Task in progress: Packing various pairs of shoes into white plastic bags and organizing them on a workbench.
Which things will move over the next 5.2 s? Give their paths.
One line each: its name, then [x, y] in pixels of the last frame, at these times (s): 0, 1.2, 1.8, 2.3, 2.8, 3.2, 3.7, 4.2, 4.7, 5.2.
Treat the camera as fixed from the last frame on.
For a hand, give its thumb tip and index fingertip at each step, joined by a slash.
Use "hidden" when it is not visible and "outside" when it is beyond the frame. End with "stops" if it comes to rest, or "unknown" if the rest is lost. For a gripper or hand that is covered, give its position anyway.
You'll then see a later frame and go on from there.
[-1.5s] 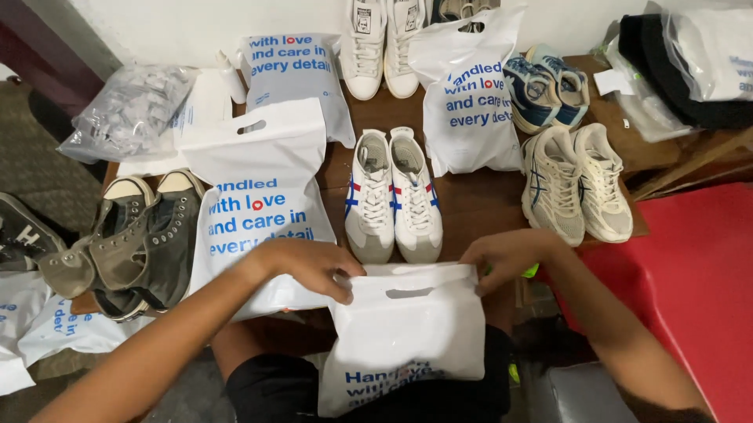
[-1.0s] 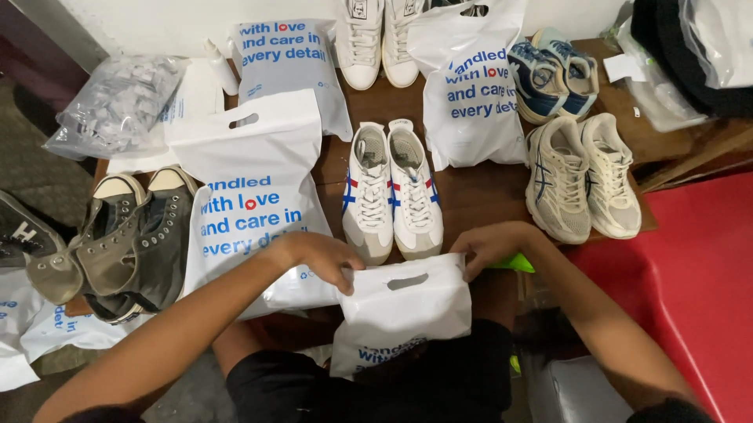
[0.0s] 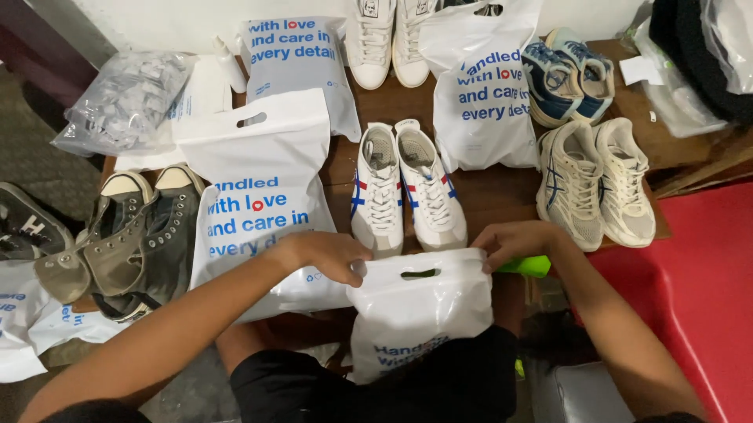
white plastic bag with blue lettering: [419, 308] [411, 274] [407, 262] [402, 260] [415, 259] [415, 261] [418, 265] [415, 265] [416, 258] [424, 259]
pair of white sneakers with red and blue stripes: [406, 190] [406, 190] [406, 190] [395, 175] [398, 169] [401, 174] [406, 180] [404, 167] [406, 165] [395, 156]
left hand: [358, 281]/[371, 263] [347, 221]/[359, 217] [353, 208]/[356, 194] [339, 194]/[349, 192] [347, 192]/[350, 190] [340, 209]/[345, 194] [353, 225]/[357, 221] [348, 207]/[350, 198] [356, 205]/[361, 206] [348, 203]/[352, 204]
right hand: [477, 273]/[471, 276] [466, 218]/[461, 221] [457, 208]/[455, 204] [458, 201]/[455, 196] [457, 196]/[454, 187] [465, 202]/[462, 201] [468, 206]/[465, 200] [462, 195]/[459, 191] [463, 219]/[454, 208] [466, 205]/[465, 192]

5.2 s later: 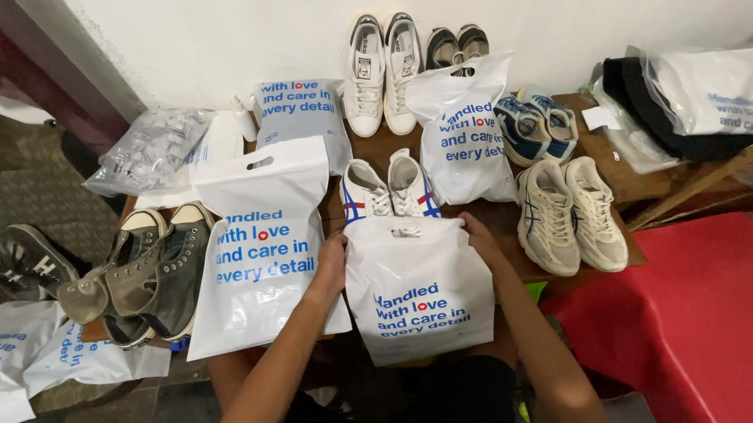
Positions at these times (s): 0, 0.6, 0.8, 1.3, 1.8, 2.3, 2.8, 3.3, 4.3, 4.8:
white plastic bag with blue lettering: [419, 289] [416, 286] [416, 288] [407, 288] [402, 279] [396, 293] [405, 292] [403, 283] [408, 231] [411, 183]
pair of white sneakers with red and blue stripes: [389, 192] [393, 194] [389, 195] [380, 198] [381, 192] [388, 198] [391, 184] [399, 172] hidden hidden
left hand: [348, 236]/[352, 237] [348, 232]/[344, 224] [343, 231]/[342, 226] [367, 233]/[359, 230] [361, 211]/[360, 216] [346, 214]/[347, 216] [346, 212]/[343, 209] [344, 197]/[347, 198] [336, 131]/[339, 134] [310, 68]/[307, 67]
right hand: [457, 238]/[455, 226] [463, 220]/[454, 216] [421, 179]/[424, 175] [369, 196]/[384, 193] [388, 197]/[392, 193] [439, 193]/[432, 187] [444, 211]/[445, 210] [454, 196]/[454, 194] [489, 123]/[484, 123] [515, 55]/[514, 53]

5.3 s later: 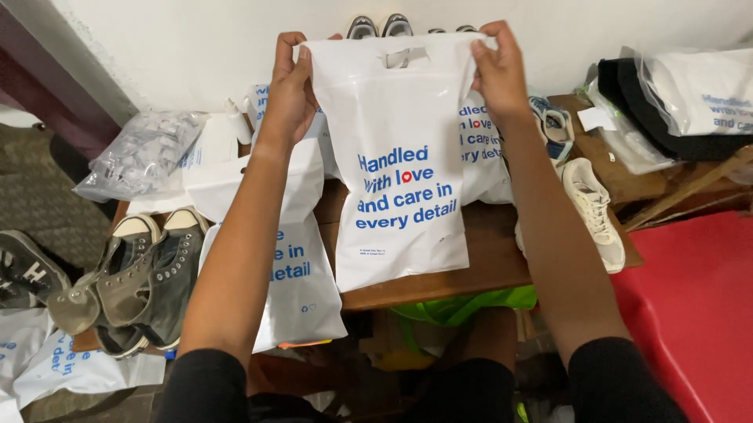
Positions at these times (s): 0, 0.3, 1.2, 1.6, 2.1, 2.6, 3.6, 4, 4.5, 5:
white plastic bag with blue lettering: [400, 165] [395, 180] [393, 204] [405, 231] [404, 237] [400, 228] [400, 238] [401, 240] [408, 241] [409, 240]
left hand: [307, 46]/[306, 49] [321, 75]/[325, 74] [386, 217]/[364, 210] [378, 190]/[345, 188] [330, 160]/[330, 162] [307, 144]/[316, 148] [337, 171]/[330, 160] [339, 170]/[330, 158] [341, 165]/[331, 153] [337, 162]/[324, 149]
right hand: [474, 41]/[474, 40] [446, 76]/[448, 68] [421, 237]/[443, 221] [467, 208]/[478, 198] [428, 152]/[433, 150] [451, 138]/[454, 133] [348, 174]/[340, 152] [342, 178]/[342, 161] [349, 169]/[348, 156] [385, 164]/[385, 150]

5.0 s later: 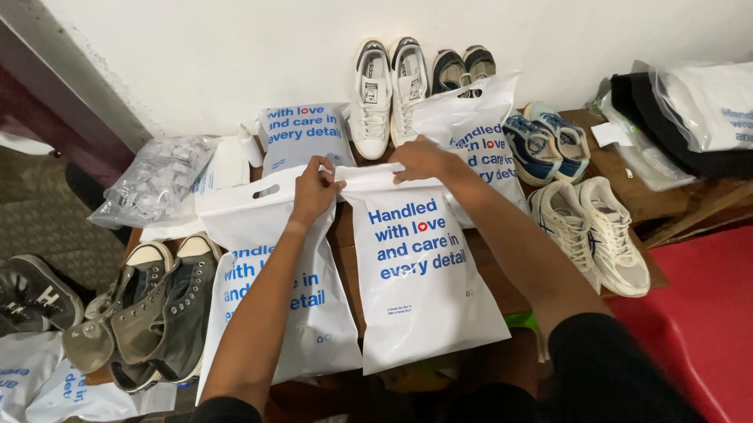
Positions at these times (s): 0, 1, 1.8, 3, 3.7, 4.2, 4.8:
white plastic bag with blue lettering: [418, 261] [415, 257] [406, 242] [407, 247] [409, 244] stops
left hand: [343, 183]/[330, 171] [339, 181]/[323, 171] [444, 272]/[423, 234] [427, 267]/[416, 239] stops
right hand: [392, 184]/[391, 169] [461, 171]/[455, 156] [440, 275]/[451, 245] [433, 270]/[447, 244] [529, 171]/[533, 166] [545, 138]/[562, 147] [568, 140]/[583, 143]

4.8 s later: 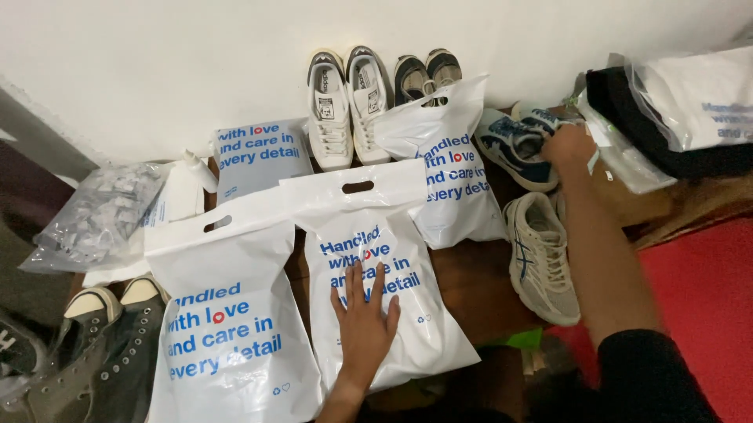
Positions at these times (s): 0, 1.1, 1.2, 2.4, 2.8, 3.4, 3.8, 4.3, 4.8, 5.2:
white plastic bag with blue lettering: [376, 273] [365, 303] [352, 304] [204, 275] [332, 214] [506, 166] [573, 62] [538, 69] [520, 131] [515, 134]
pair of light blue and navy sneakers: [521, 146] [531, 188] [527, 188] [382, 301] [375, 293] stops
left hand: [395, 297]/[381, 265] [274, 246]/[292, 247] [255, 264]/[277, 259] outside [115, 193]/[126, 172] [451, 49]/[438, 14] [397, 101]/[357, 54] [231, 296]/[216, 254] [249, 317]/[233, 284] [256, 319]/[240, 289]
right hand: [542, 144]/[559, 147] [598, 200]/[602, 173] [592, 202]/[590, 174] [346, 221]/[337, 204] [421, 330]/[372, 270] [514, 254]/[506, 227] [579, 129]/[571, 114] [552, 124]/[548, 119] [536, 148]/[539, 159] [480, 131]/[511, 111]

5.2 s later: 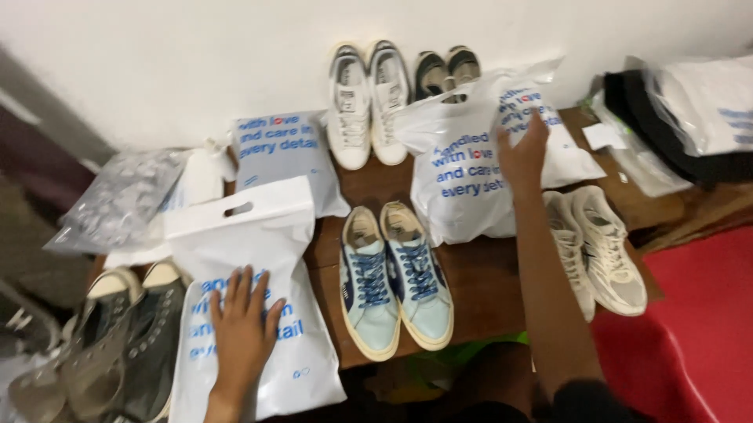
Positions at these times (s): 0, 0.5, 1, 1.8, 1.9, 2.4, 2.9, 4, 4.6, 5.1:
flat empty white plastic bag: [191, 186] [191, 186] [191, 186] [201, 196] [200, 192] [205, 194] [202, 195] [201, 188] [191, 196] [187, 177]
left hand: [282, 303]/[267, 274] [279, 301]/[265, 277] [258, 233]/[255, 224] [231, 224]/[208, 216] [216, 222]/[208, 217] [187, 213]/[187, 210] [167, 216]/[167, 203] [189, 218]/[179, 187] [240, 237]/[225, 223] [229, 232]/[214, 224]
right hand: [503, 127]/[535, 109] [400, 295]/[433, 259] [381, 276]/[391, 251] [238, 246]/[241, 239] [235, 231]/[241, 227] [228, 228]/[233, 223] [215, 209]/[221, 202] [187, 231]/[201, 209] [181, 179]/[188, 166] [157, 135]/[160, 125]

